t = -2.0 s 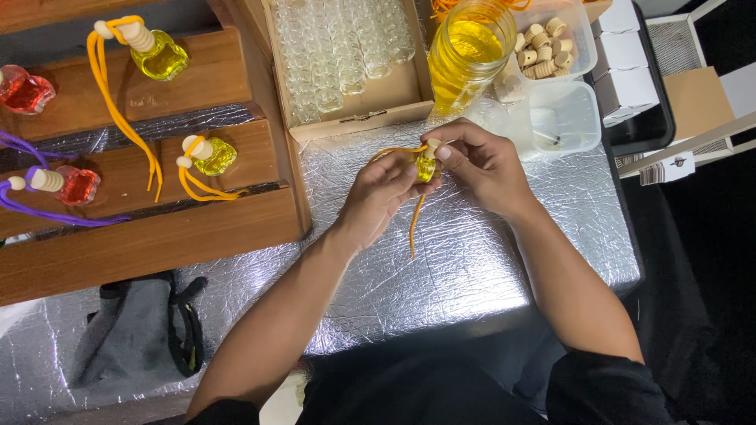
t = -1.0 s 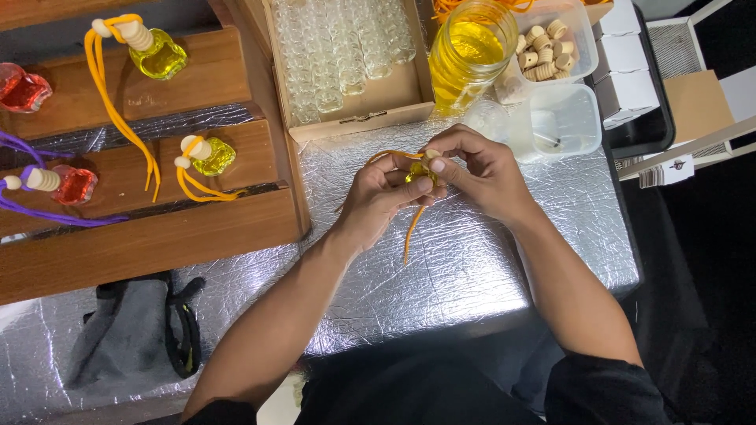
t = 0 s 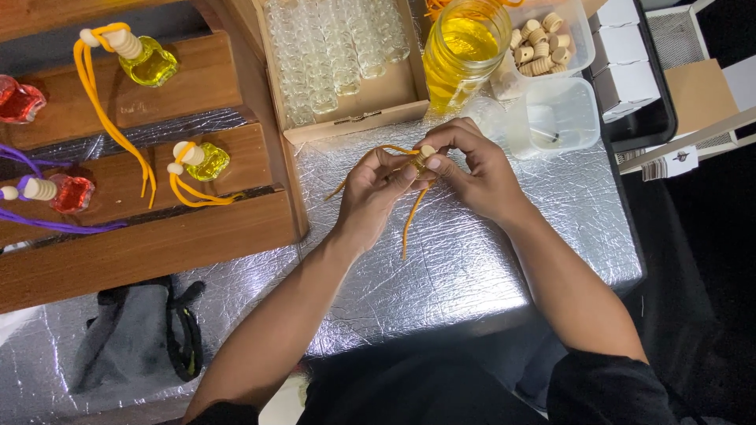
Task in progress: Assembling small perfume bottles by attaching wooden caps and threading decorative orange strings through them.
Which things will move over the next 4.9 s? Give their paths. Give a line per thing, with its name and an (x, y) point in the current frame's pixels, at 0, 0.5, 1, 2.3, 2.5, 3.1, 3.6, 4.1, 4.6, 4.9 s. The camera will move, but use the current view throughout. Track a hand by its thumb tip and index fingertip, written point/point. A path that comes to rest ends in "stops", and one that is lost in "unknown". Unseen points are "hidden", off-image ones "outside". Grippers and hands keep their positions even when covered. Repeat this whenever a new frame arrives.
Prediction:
small yellow perfume bottle with wooden cap: (423, 166) (422, 182) (424, 180) (409, 160) (406, 158) (406, 151) stops
orange string: (413, 211) (410, 230) (413, 222) (391, 145) (379, 143) (380, 138) (378, 135) (387, 137) stops
left hand: (417, 168)/(412, 163) (413, 173)/(431, 182) (419, 179)/(425, 172) (372, 155)/(383, 157) (377, 160)/(372, 186) (342, 216)/(371, 211) (369, 181)/(374, 182) (392, 163)/(391, 161) (398, 166)/(399, 157) (399, 166)/(401, 160)
right hand: (426, 157)/(419, 144) (431, 169)/(418, 158) (425, 173)/(418, 154) (405, 162)/(404, 142) (402, 164)/(401, 137) (404, 213)/(396, 214) (400, 199)/(399, 193) (412, 170)/(413, 168) (407, 174)/(414, 175) (404, 176)/(410, 176)

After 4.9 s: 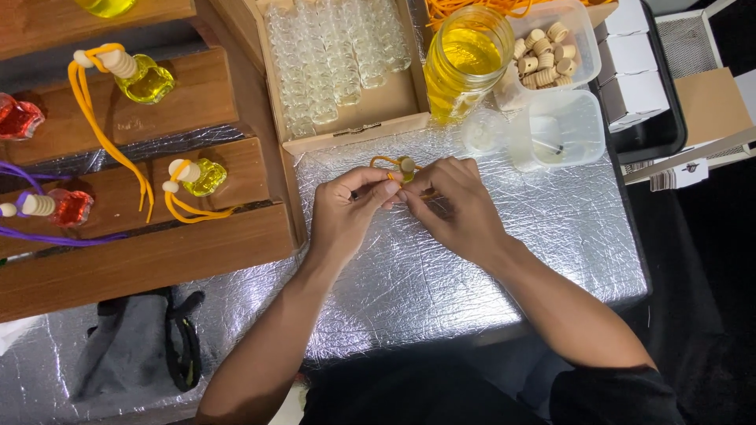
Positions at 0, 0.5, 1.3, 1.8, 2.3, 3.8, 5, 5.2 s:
orange string: (385, 161) (396, 176) (389, 167) (387, 163) (384, 163) (391, 166) stops
left hand: (398, 184)/(400, 178) (398, 189)/(389, 179) (394, 192)/(398, 187) (393, 193)/(399, 187) (394, 195)/(406, 190) (410, 202)/(418, 195) (406, 199)/(412, 200) (405, 199)/(413, 197)
right hand: (403, 195)/(408, 195) (421, 177)/(408, 173) (407, 188)/(397, 180) (405, 192)/(398, 185) (413, 188)/(411, 184) (420, 183)/(420, 181) (416, 186)/(407, 178) (413, 190)/(409, 177)

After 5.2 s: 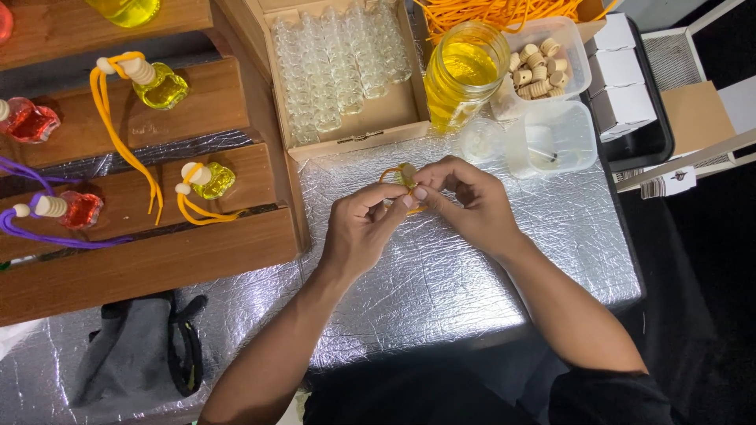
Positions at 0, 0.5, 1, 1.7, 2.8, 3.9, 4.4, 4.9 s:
orange string: (392, 170) (393, 171) (413, 189) (427, 188) (418, 186) stops
right hand: (415, 194)/(412, 182) (423, 185)/(422, 189) (431, 182)/(426, 182) (548, 70)/(543, 63) (513, 80)/(497, 59) (517, 81)/(514, 73) (522, 76)/(524, 70) (518, 70)/(516, 61)

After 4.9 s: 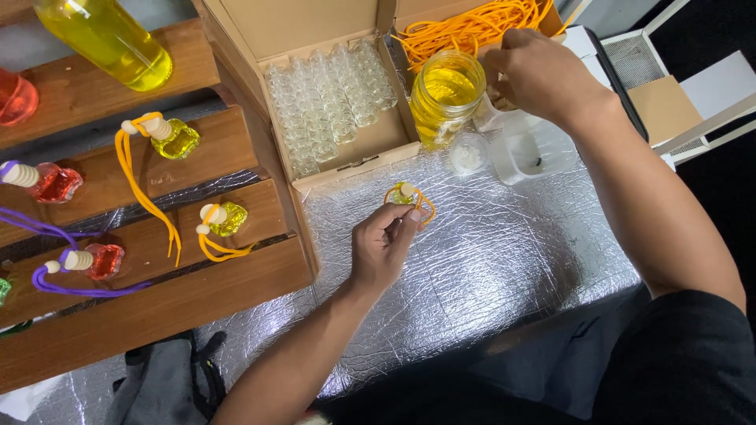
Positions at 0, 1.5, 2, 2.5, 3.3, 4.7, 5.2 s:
orange string: (422, 199) (421, 201) (422, 205) (421, 204) (423, 213) stops
small wooden bead: hidden hidden hidden (474, 144) (422, 188) (419, 194) (419, 197)
right hand: (495, 85)/(493, 77) (504, 97)/(505, 100) (531, 73)/(517, 74) (480, 152)/(474, 138) (429, 195)/(422, 169) (424, 192)/(413, 181) (423, 192)/(419, 189)

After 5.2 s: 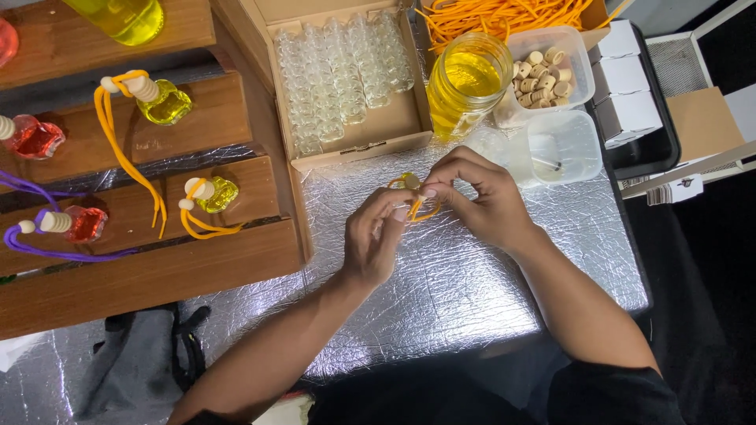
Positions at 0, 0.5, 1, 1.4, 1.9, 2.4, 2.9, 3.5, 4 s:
orange string: (417, 209) (425, 215) (439, 189) (459, 192) (436, 229) (401, 239) (399, 255) (406, 260) (407, 268)
small wooden bead: (421, 194) (419, 199) hidden hidden hidden hidden (407, 216) (410, 214) (412, 202)
left hand: (398, 211)/(414, 203) (418, 205)/(414, 199) (424, 208)/(418, 200) (422, 202)/(418, 198) (412, 194)/(415, 192) (388, 199)/(390, 198) (407, 217)/(405, 228) (415, 226)/(412, 250) (413, 243)/(407, 268)
right hand: (426, 188)/(421, 185) (422, 189)/(419, 186) (460, 165)/(459, 167) (515, 165)/(505, 171) (466, 285)/(468, 286) (443, 264)/(423, 262) (421, 231)/(406, 232) (410, 208)/(406, 213) (411, 203)/(410, 209)

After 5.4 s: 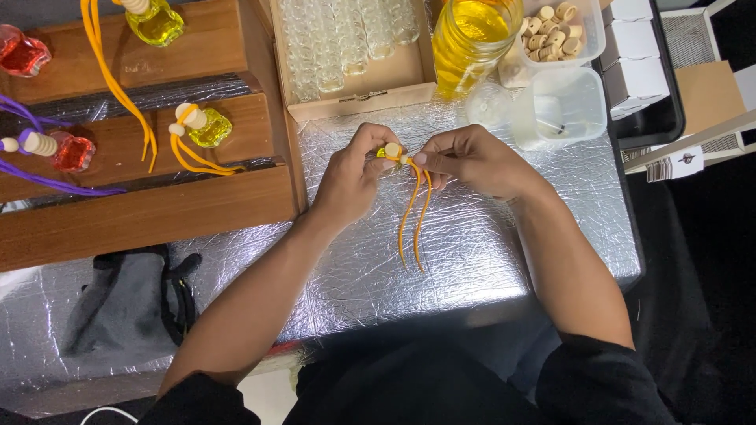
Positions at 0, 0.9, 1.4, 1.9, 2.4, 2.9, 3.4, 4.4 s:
small yellow perfume bottle with wooden cap: (389, 152) (390, 152) (389, 152) (380, 143) (406, 136) (416, 139) (404, 143) (401, 148)
orange string: (417, 207) (458, 205) (462, 208) (428, 179) (403, 192) (368, 196) (352, 159) (358, 144)
small wooden bead: (405, 159) (409, 156) (402, 156) (386, 145) (385, 143) (385, 138) (384, 133) (389, 137)
left hand: (388, 158)/(394, 145) (387, 155)/(390, 143) (385, 155)/(390, 144) (373, 142)/(387, 129) (377, 135)/(373, 100) (377, 137)/(385, 119) (375, 139)/(376, 137) (384, 143)/(386, 132)
right hand: (416, 162)/(415, 174) (419, 155)/(414, 165) (410, 158)/(406, 167) (408, 148)/(403, 168) (413, 145)/(407, 129) (414, 153)/(423, 131) (402, 159)/(406, 142) (396, 169)/(396, 123)

